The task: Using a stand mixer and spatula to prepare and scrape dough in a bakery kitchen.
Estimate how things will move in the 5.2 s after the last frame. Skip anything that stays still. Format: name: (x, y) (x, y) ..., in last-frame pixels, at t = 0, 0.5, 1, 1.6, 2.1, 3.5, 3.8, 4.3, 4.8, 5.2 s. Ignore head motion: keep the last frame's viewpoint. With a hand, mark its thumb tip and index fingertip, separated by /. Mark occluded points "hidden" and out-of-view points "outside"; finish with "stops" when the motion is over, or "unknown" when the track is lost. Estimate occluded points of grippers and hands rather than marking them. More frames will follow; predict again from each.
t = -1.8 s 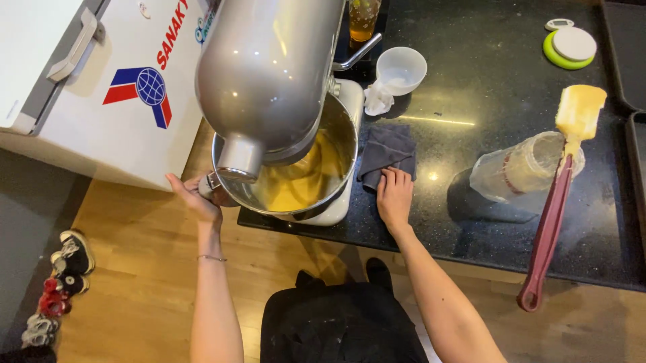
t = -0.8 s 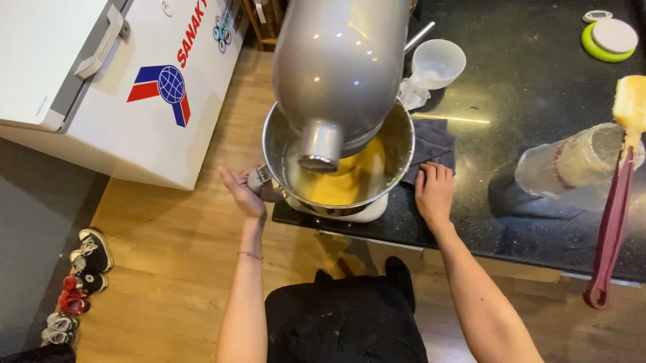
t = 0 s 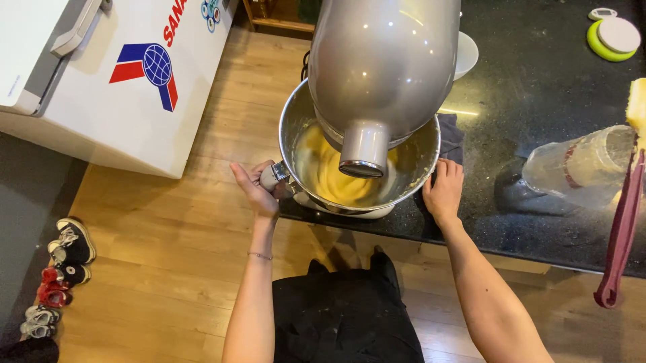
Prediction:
silver stand mixer head: (384, 66) (384, 66) (384, 66) (384, 66) (384, 66) (382, 27) (386, 27) (381, 29) stops
left hand: (233, 166)/(269, 184) (230, 167)/(271, 179) (230, 167)/(270, 182) (230, 169)/(269, 185) (231, 171)/(272, 186) (369, 200)/(382, 191) (373, 196)/(385, 192) (364, 190)/(376, 192) (357, 192)/(369, 195) (357, 196)/(370, 198)
right hand: (428, 173)/(434, 162) (426, 173)/(434, 162) (427, 172)/(433, 163) (426, 172)/(433, 163) (426, 172)/(432, 164) (392, 80)/(396, 70) (397, 78)/(398, 65) (393, 78)/(394, 72) stops

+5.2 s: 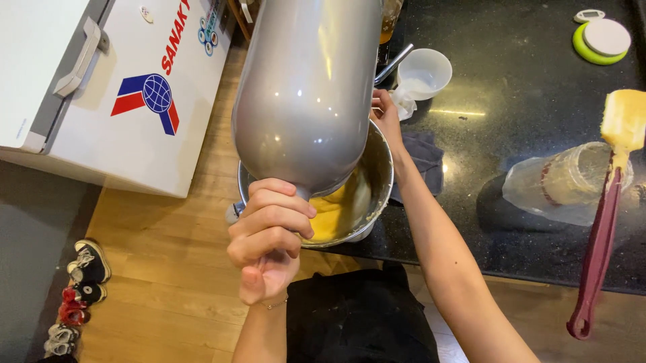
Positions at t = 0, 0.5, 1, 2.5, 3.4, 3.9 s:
silver stand mixer head: (306, 91) (305, 91) (310, 82) (302, 46) stops
spatula with maroon handle: (606, 212) (606, 212) (606, 212) (482, 199) (375, 118) hidden
left hand: (252, 271)/(294, 251) (251, 277)/(289, 255) (260, 290)/(298, 260) (126, 125)/(162, 77) (231, 227)/(233, 222) (248, 236)/(230, 214)
right hand: (362, 103)/(365, 97) (359, 107)/(359, 102) (406, 75)/(383, 69) (565, 238)/(565, 225) (402, 112)/(377, 99) unknown

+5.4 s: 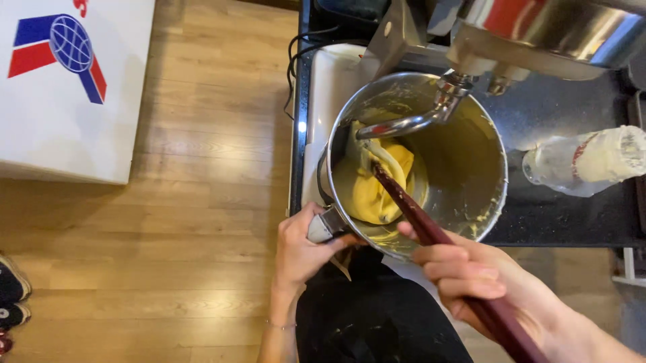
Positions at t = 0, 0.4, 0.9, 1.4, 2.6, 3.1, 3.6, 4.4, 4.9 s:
spatula with maroon handle: (424, 227) (502, 196) (534, 155) (561, 140) (590, 263) (629, 173) outside outside outside
left hand: (356, 237)/(327, 224) (361, 236)/(328, 224) (343, 249)/(313, 240) (349, 238)/(319, 228) (355, 236)/(327, 220) (256, 288)/(246, 233) (588, 350)/(562, 342) (457, 262)/(450, 258) (394, 199)/(380, 197)
right hand: (448, 245)/(409, 230) (502, 209)/(476, 209) (598, 138)/(542, 162) (607, 194)/(587, 171) (627, 263)/(607, 215) (625, 242)/(632, 234) (595, 192)/(614, 191) outside (560, 324)/(542, 319)

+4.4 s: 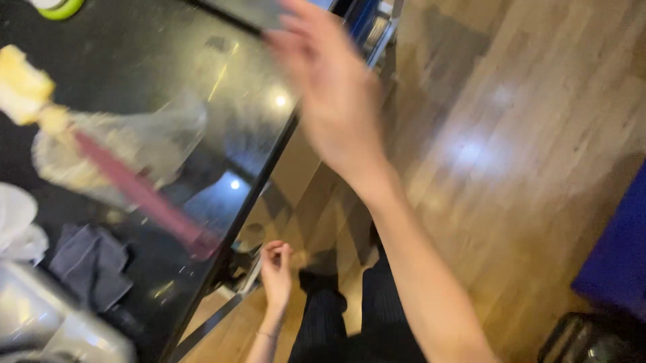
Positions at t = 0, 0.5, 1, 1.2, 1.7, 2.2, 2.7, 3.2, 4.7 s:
white and red ingredient bag: hidden hidden (274, 235) (302, 307) outside (256, 320) (237, 263) (56, 356) outside
grey bag clip: hidden hidden hidden hidden hidden outside (163, 267) hidden (168, 262)
left hand: (282, 244)/(279, 243) (248, 208)/(239, 218) (266, 271)/(257, 260) (259, 346)/(252, 327) outside outside (131, 297)/(135, 285) outside outside
right hand: (290, 61)/(297, 22) (413, 200)/(399, 208) (333, 247)/(333, 228) (337, 298)/(318, 255) (299, 302)/(280, 302) (293, 311)/(279, 300) (271, 267)/(257, 260) (143, 275)/(147, 250) outside

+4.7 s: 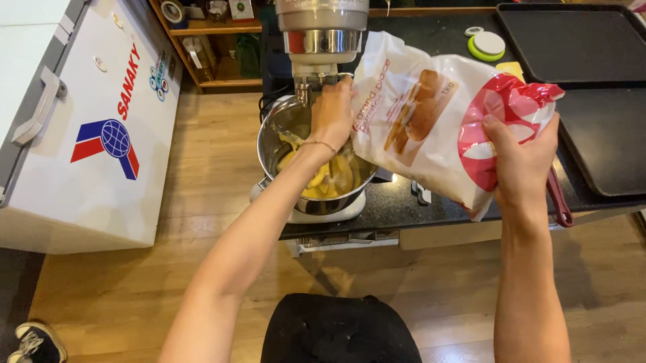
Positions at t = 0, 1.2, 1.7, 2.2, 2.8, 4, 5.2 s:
silver stand mixer head: (323, 25) (323, 25) (323, 25) (323, 25) (323, 25) (332, 19) (335, 58)
white and red ingredient bag: (444, 121) (429, 154) (420, 207) (463, 266) (432, 213) (430, 175) (398, 259)
left hand: (346, 103)/(352, 92) (384, 82)/(379, 82) (437, 115)/(427, 119) (496, 237)/(488, 247) (439, 189)/(438, 193) outside (380, 279)/(383, 256)
right hand: (489, 120)/(520, 99) (479, 182)/(474, 174) (430, 239)/(421, 228) (460, 273)/(453, 258) (463, 199)/(457, 189) (469, 168)/(469, 164) (433, 261)/(423, 246)

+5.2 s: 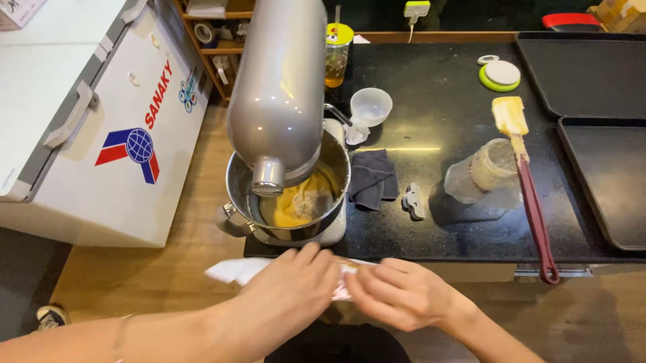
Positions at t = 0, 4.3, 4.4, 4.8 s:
white and red ingredient bag: (333, 280) hidden (284, 346) outside
grey bag clip: (413, 202) (417, 193) (424, 201) (441, 228)
right hand: (365, 286)/(352, 271) (402, 190)/(419, 187) (405, 199)/(421, 194) (422, 215)/(428, 211)

